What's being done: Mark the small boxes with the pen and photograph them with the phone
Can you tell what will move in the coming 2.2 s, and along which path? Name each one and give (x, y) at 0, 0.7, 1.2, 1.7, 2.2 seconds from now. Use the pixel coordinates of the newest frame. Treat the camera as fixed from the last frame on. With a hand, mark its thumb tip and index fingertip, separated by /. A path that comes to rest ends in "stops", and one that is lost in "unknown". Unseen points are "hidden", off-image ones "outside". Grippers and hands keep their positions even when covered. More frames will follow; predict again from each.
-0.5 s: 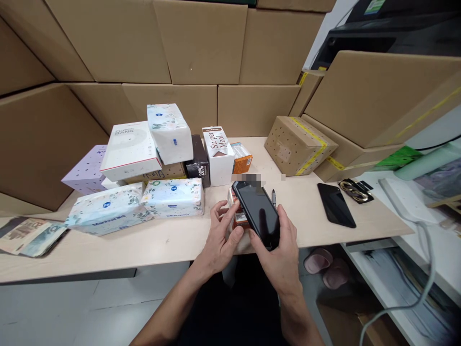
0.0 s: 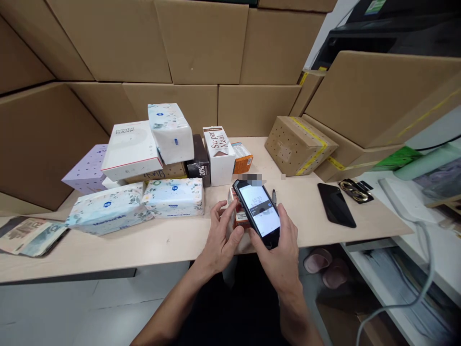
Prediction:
black rugged phone: (258, 211) (271, 208) (303, 206) (297, 204) (304, 208)
left hand: (240, 227)/(236, 201) (239, 227)/(241, 211) stops
right hand: (254, 228)/(279, 203) (263, 223)/(294, 201) (293, 215)/(322, 203) (289, 214)/(310, 202) (237, 225)/(252, 201)

